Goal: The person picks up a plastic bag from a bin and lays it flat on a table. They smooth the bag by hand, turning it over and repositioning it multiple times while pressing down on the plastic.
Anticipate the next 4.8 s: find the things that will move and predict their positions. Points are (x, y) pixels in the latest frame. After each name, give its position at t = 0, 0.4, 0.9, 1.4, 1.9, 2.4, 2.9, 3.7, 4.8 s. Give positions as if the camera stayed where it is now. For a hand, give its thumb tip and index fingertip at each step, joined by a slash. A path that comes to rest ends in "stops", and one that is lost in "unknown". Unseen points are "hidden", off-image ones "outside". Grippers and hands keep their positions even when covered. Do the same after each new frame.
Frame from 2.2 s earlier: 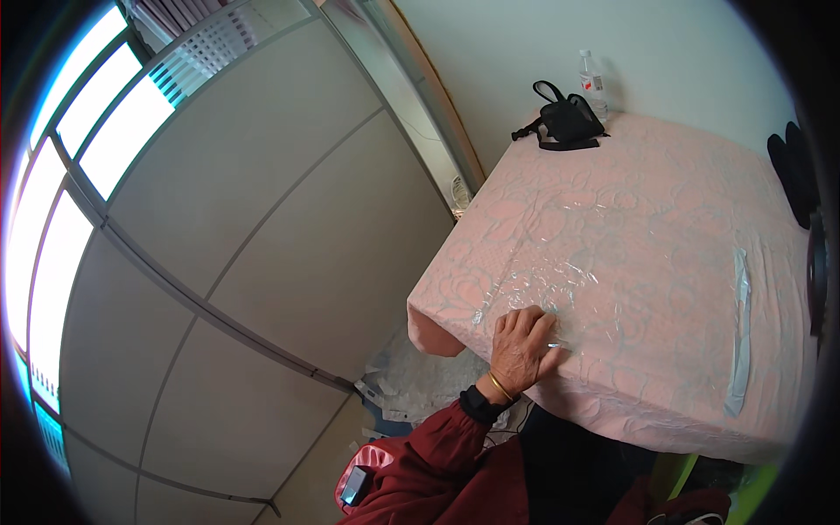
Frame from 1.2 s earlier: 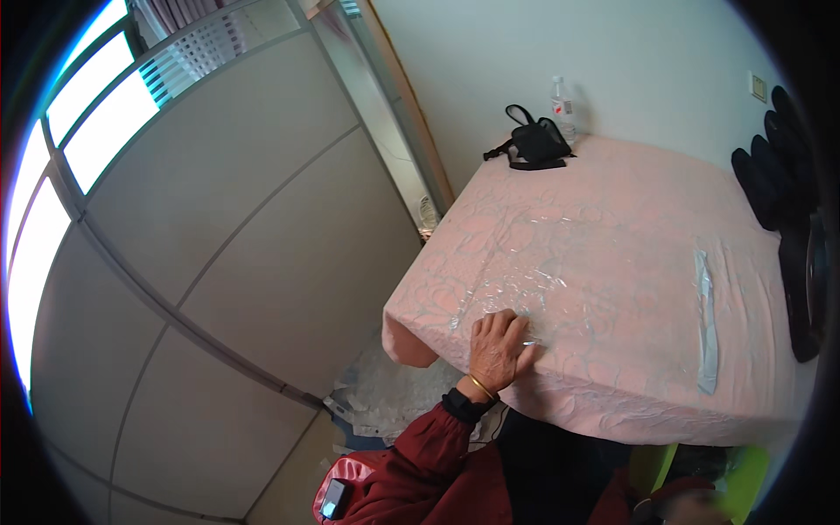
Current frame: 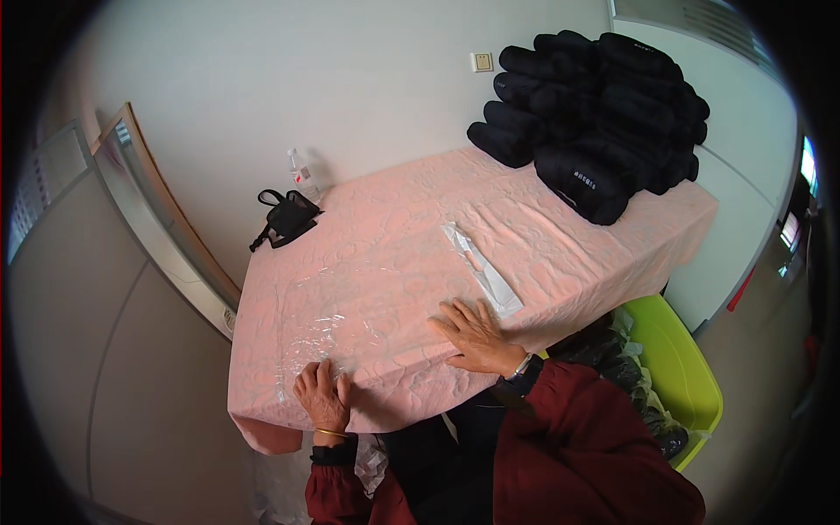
clear plastic bag with white handle: (381, 312) (381, 312) (381, 312) (390, 308) (390, 304) (386, 308) (395, 304) (384, 289) (393, 277)
left hand: (343, 375)/(328, 360) (342, 372)/(326, 358) (343, 375)/(327, 362) (344, 382)/(328, 368) (438, 374)/(407, 334) (382, 396)/(334, 351) (362, 400)/(334, 362) (319, 367)/(322, 351) (368, 388)/(371, 367)
right hand: (450, 361)/(434, 320) (449, 355)/(430, 315) (449, 357)/(431, 318) (469, 340)/(457, 307) (453, 341)/(448, 311) (469, 371)/(464, 305) (478, 360)/(477, 304) (464, 388)/(452, 351) (475, 354)/(458, 336)

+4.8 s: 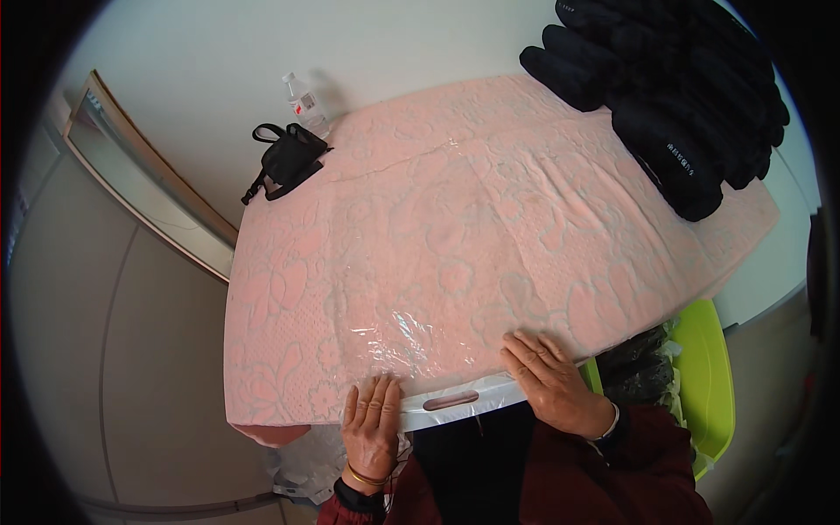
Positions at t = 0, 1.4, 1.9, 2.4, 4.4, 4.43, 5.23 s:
clear plastic bag with white handle: (427, 262) (427, 288) (431, 306) (426, 307) (441, 357) (443, 363) (453, 373)
left hand: (389, 409)/(393, 384) (410, 411)/(372, 361) (427, 447)/(379, 397) (503, 408)/(476, 345) (416, 426)/(357, 366) (417, 431)/(358, 372) (483, 414)/(444, 350)
right hand: (524, 377)/(508, 353) (524, 388)/(519, 322) (520, 412)/(522, 346) (504, 398)/(496, 332) (528, 402)/(539, 324) (530, 406)/(543, 332) (507, 394)/(513, 315)

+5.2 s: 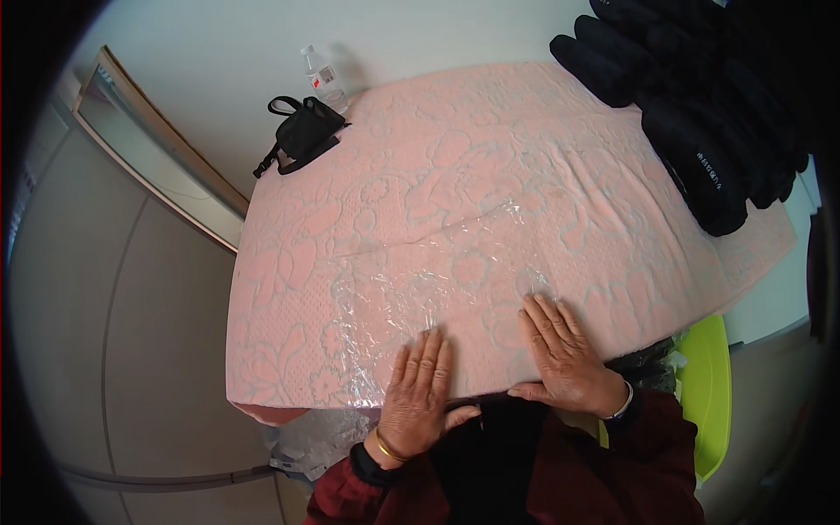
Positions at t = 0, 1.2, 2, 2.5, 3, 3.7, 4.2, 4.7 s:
left hand: (485, 412)/(452, 343) (501, 403)/(465, 325) (456, 396)/(426, 319) (464, 374)/(440, 296) (390, 346)/(352, 286) (442, 359)/(422, 279) (381, 334)/(348, 268) (373, 311)/(339, 268)
right hand: (511, 393)/(526, 313) (513, 374)/(522, 304) (526, 361)/(538, 289) unknown

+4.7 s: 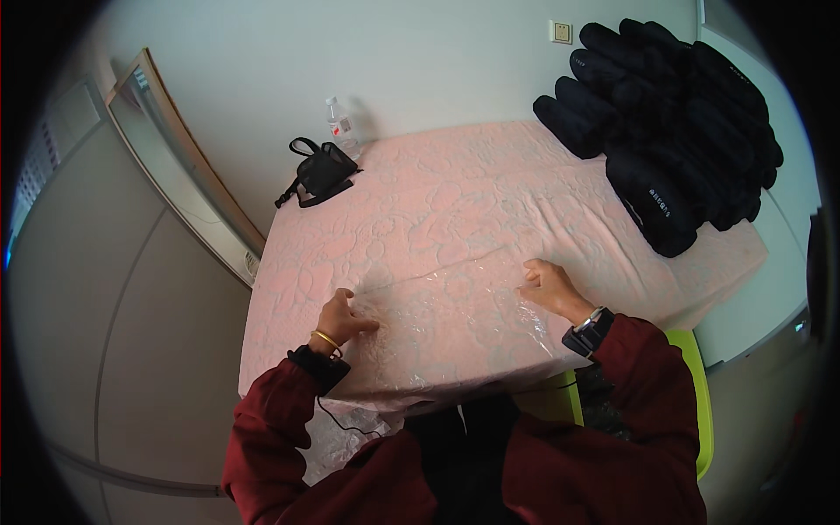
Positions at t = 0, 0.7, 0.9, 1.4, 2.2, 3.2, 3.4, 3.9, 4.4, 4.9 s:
clear plastic bag with white handle: (449, 367) (438, 356) (429, 326) (370, 246) (431, 242) (453, 275) (452, 274) (459, 269) (452, 280) (447, 270)
left hand: (375, 326)/(346, 290) (330, 289)/(294, 222) (299, 263)/(281, 212) (117, 287)/(117, 273) (378, 371)/(374, 362) (396, 394)/(403, 381) (411, 396)/(413, 380) (459, 403)/(440, 363) (419, 363)/(392, 331) (428, 364)/(397, 328)
right hand: (517, 293)/(528, 269) (538, 293)/(535, 293) (536, 271)/(526, 280) (569, 170)/(542, 151) (534, 282)/(533, 268) (469, 400)/(471, 365) (481, 390)/(490, 353) (487, 401)/(485, 372) (492, 406)/(481, 376) (463, 382)/(478, 334)

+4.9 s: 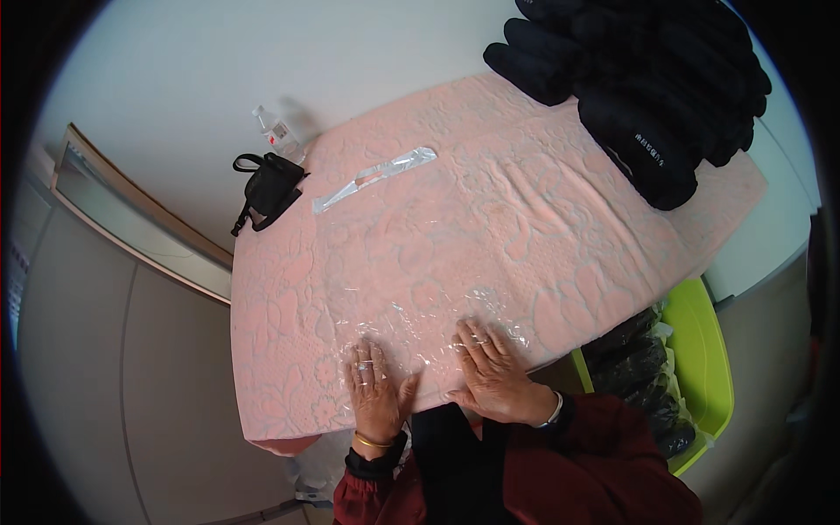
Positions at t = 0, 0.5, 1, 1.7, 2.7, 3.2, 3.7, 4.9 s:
clear plastic bag with white handle: (413, 273) (419, 284) (416, 281) (424, 289) (424, 284) (422, 291) (442, 293) (381, 322)
left hand: (414, 376)/(374, 346) (434, 385)/(396, 352) (422, 386)/(377, 353) (413, 390)/(394, 364) (411, 393)/(361, 355) (387, 384)/(338, 355) (392, 392)/(355, 365) (309, 415)/(306, 402)
right hand: (452, 393)/(458, 341) (457, 396)/(456, 350) (479, 364)/(489, 307) (488, 366)/(488, 329) (491, 352)/(501, 294) (516, 331)/(518, 285) (529, 365)/(523, 347) (485, 374)/(472, 348)

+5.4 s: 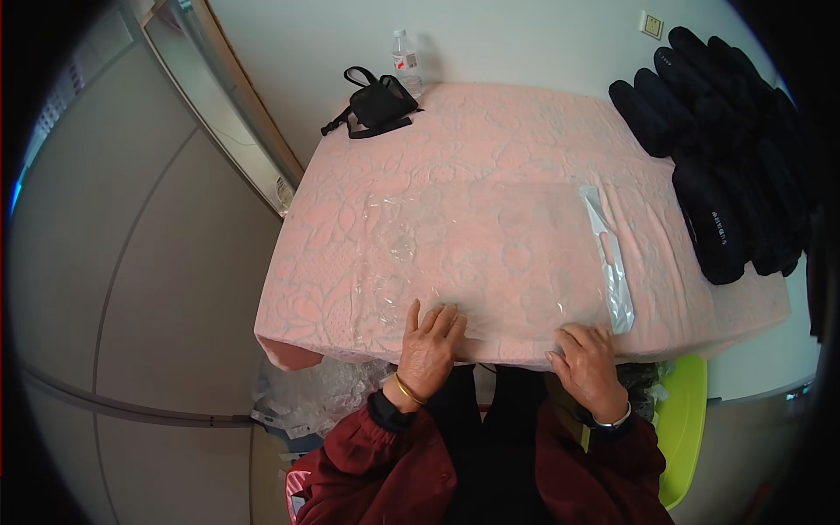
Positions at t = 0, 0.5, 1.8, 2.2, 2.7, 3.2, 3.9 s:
clear plastic bag with white handle: (488, 265) (493, 265) (490, 281) (491, 285) (499, 287) stops
left hand: (460, 341)/(460, 314) (523, 373)/(505, 307) (489, 358)/(466, 300) (396, 320)/(366, 277) (518, 355)/(500, 295) (400, 318)/(368, 272) (515, 339)/(499, 279)
right hand: (557, 364)/(557, 333) (530, 338)/(544, 290) (548, 345)/(568, 291) (590, 320)/(610, 277) (554, 337)/(567, 290) (576, 336)/(595, 288) (535, 327)/(548, 265)

